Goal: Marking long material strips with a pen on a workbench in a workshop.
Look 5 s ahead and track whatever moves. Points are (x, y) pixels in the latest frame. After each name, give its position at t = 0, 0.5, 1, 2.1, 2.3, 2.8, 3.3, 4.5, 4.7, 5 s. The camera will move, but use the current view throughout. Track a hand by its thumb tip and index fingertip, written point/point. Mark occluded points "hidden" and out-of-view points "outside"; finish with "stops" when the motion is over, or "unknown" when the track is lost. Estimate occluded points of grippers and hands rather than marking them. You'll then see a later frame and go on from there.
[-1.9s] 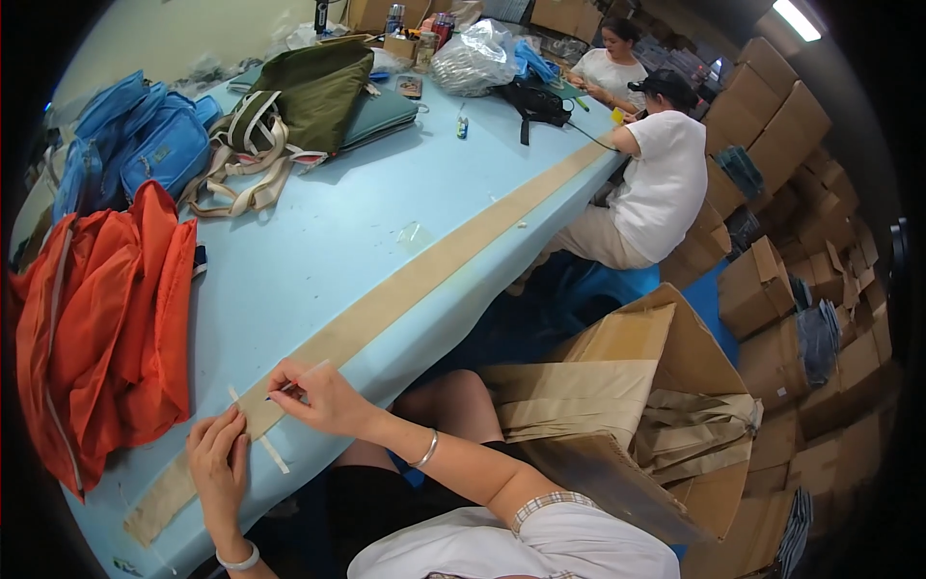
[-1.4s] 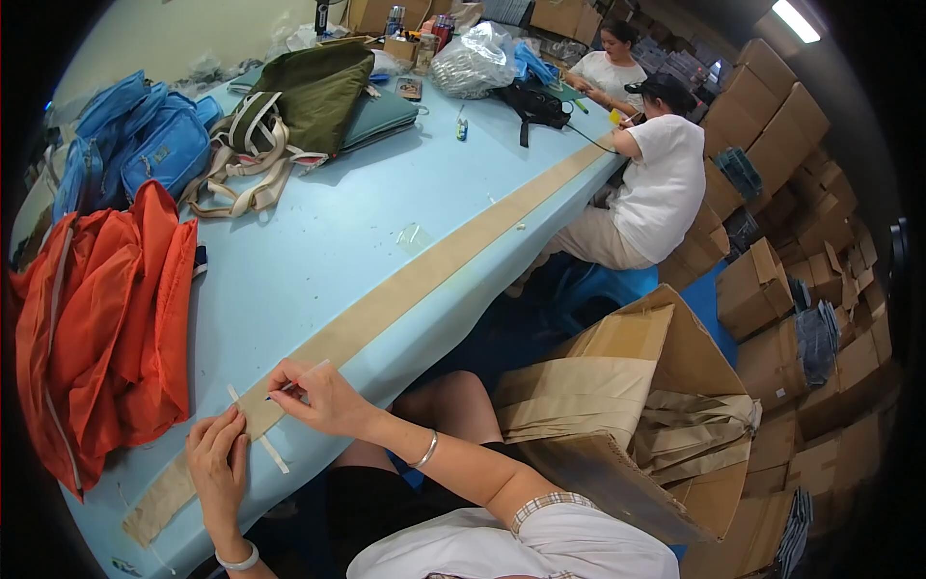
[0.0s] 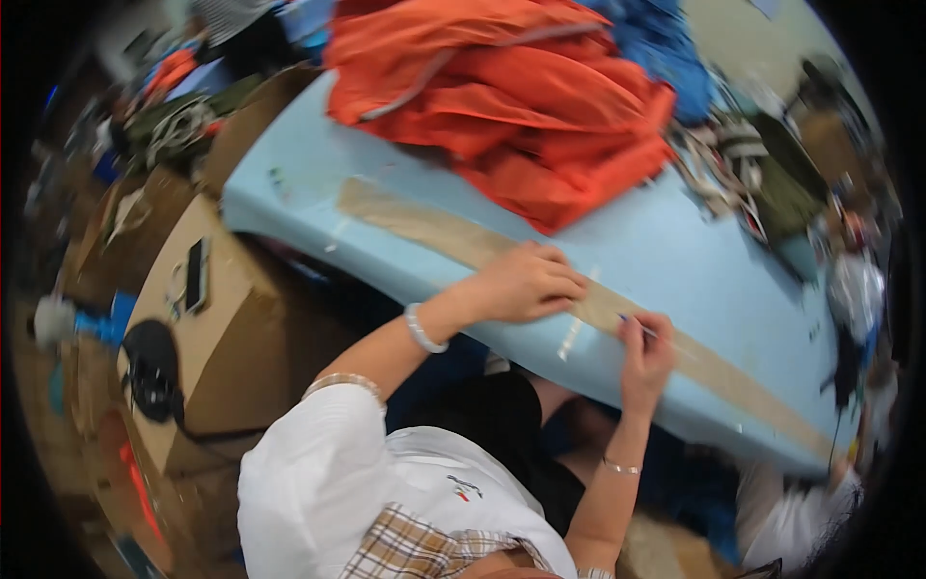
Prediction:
thin blue-tipped pen: (651, 333) (657, 331) (748, 369) (778, 417) (781, 423) (795, 417) (790, 406) stops
left hand: (567, 306)/(577, 296) (560, 297)/(575, 285) (540, 287)/(557, 277) (753, 368)/(769, 373) (772, 408)/(779, 410) (755, 409)/(764, 412) stops
right hand: (632, 318)/(631, 319) (634, 311)/(632, 311) (736, 352)/(734, 350) (777, 402)/(774, 396) (788, 402)/(786, 395) (794, 405)/(792, 394) (785, 395)/(780, 398) stops

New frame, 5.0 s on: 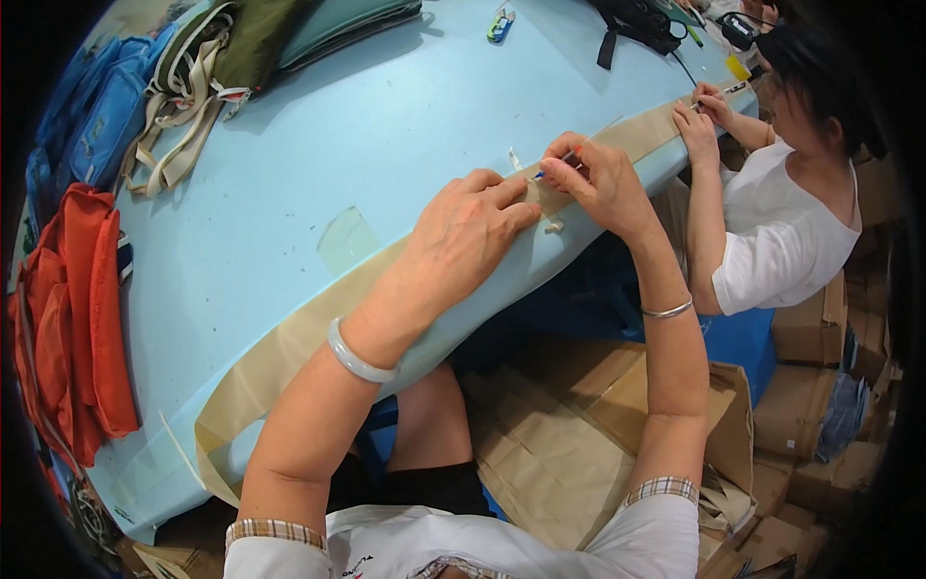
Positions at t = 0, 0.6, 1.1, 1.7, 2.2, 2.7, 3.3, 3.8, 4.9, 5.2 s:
thin blue-tipped pen: (564, 164) (590, 172) (594, 178) (577, 215) (562, 214) (523, 235) (546, 341) (501, 369) (389, 380) (387, 384)
long beige fabric strip: (385, 268) (384, 267) (386, 261) (390, 255) (375, 258) (368, 258) (349, 275) (413, 257) (439, 244) (436, 243)
right hand: (546, 161)/(551, 163) (561, 185)/(564, 183) (564, 194)/(569, 191) (561, 189)/(555, 176) (556, 185)/(553, 173) (522, 191)/(512, 176) (522, 291)/(517, 271) (456, 340)/(477, 324) (347, 357)/(376, 342) (349, 361)/(375, 346)

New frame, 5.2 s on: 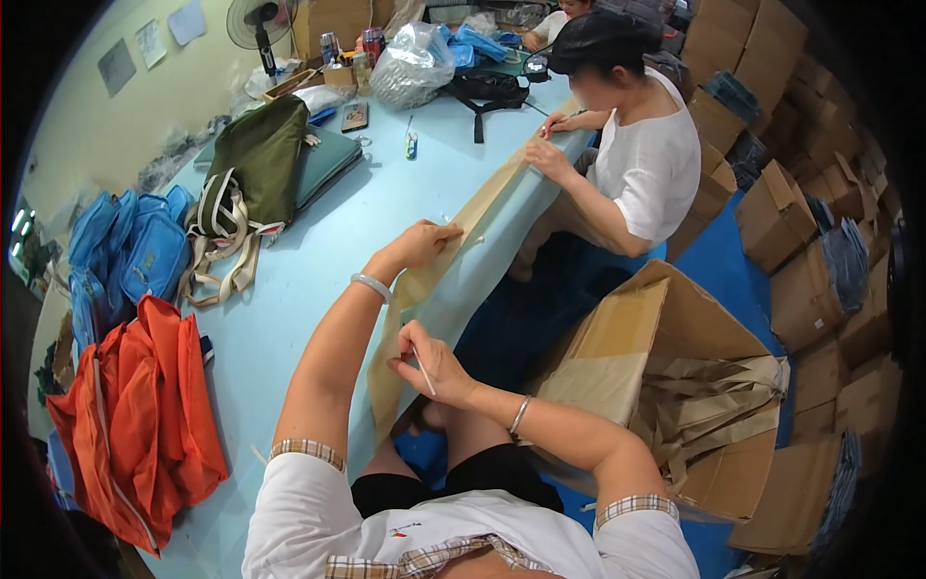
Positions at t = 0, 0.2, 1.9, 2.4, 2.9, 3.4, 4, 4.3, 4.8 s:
thin blue-tipped pen: (421, 368) (421, 369) hidden (737, 377) (773, 391) (753, 398) (724, 406) (693, 419) (669, 414)
long beige fabric strip: (421, 279) (419, 280) (717, 389) (668, 370) (658, 367) (647, 402) (600, 378) stops
left hand: (445, 242)/(461, 231) (445, 241)/(462, 231) (607, 361)/(600, 360) (709, 362)/(710, 341) (625, 359)/(620, 344) (596, 387)/(598, 364) (562, 381)/(567, 364) (539, 396)/(543, 382) (511, 406)/(517, 395)

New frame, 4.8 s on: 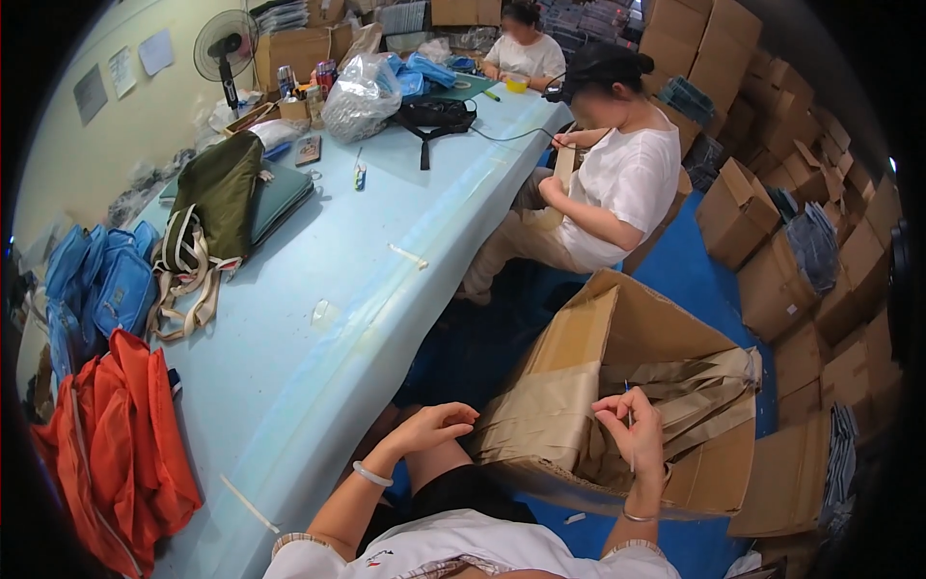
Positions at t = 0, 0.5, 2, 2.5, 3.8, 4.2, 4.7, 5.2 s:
thin blue-tipped pen: (631, 420) (609, 419) (478, 268) (377, 281) (305, 459) (289, 463) (303, 465) (299, 475)
long beige fabric strip: (561, 171) (561, 171) (476, 304) (312, 386) (284, 408) (279, 415) (301, 399) (317, 388)
left hand: (470, 427)/(476, 415) (463, 391)/(467, 373) (428, 358)/(420, 355) (219, 533)/(217, 528) (194, 566)/(184, 565) (193, 574)/(176, 570) (242, 536)/(224, 522) (245, 547)/(227, 529)
right hand: (601, 411)/(624, 415) (580, 413)/(601, 417) (450, 303)/(451, 276) (357, 316)/(357, 291) (279, 446)/(266, 446) (276, 458)/(260, 460) (282, 460)/(267, 464) (294, 474)/(271, 470)

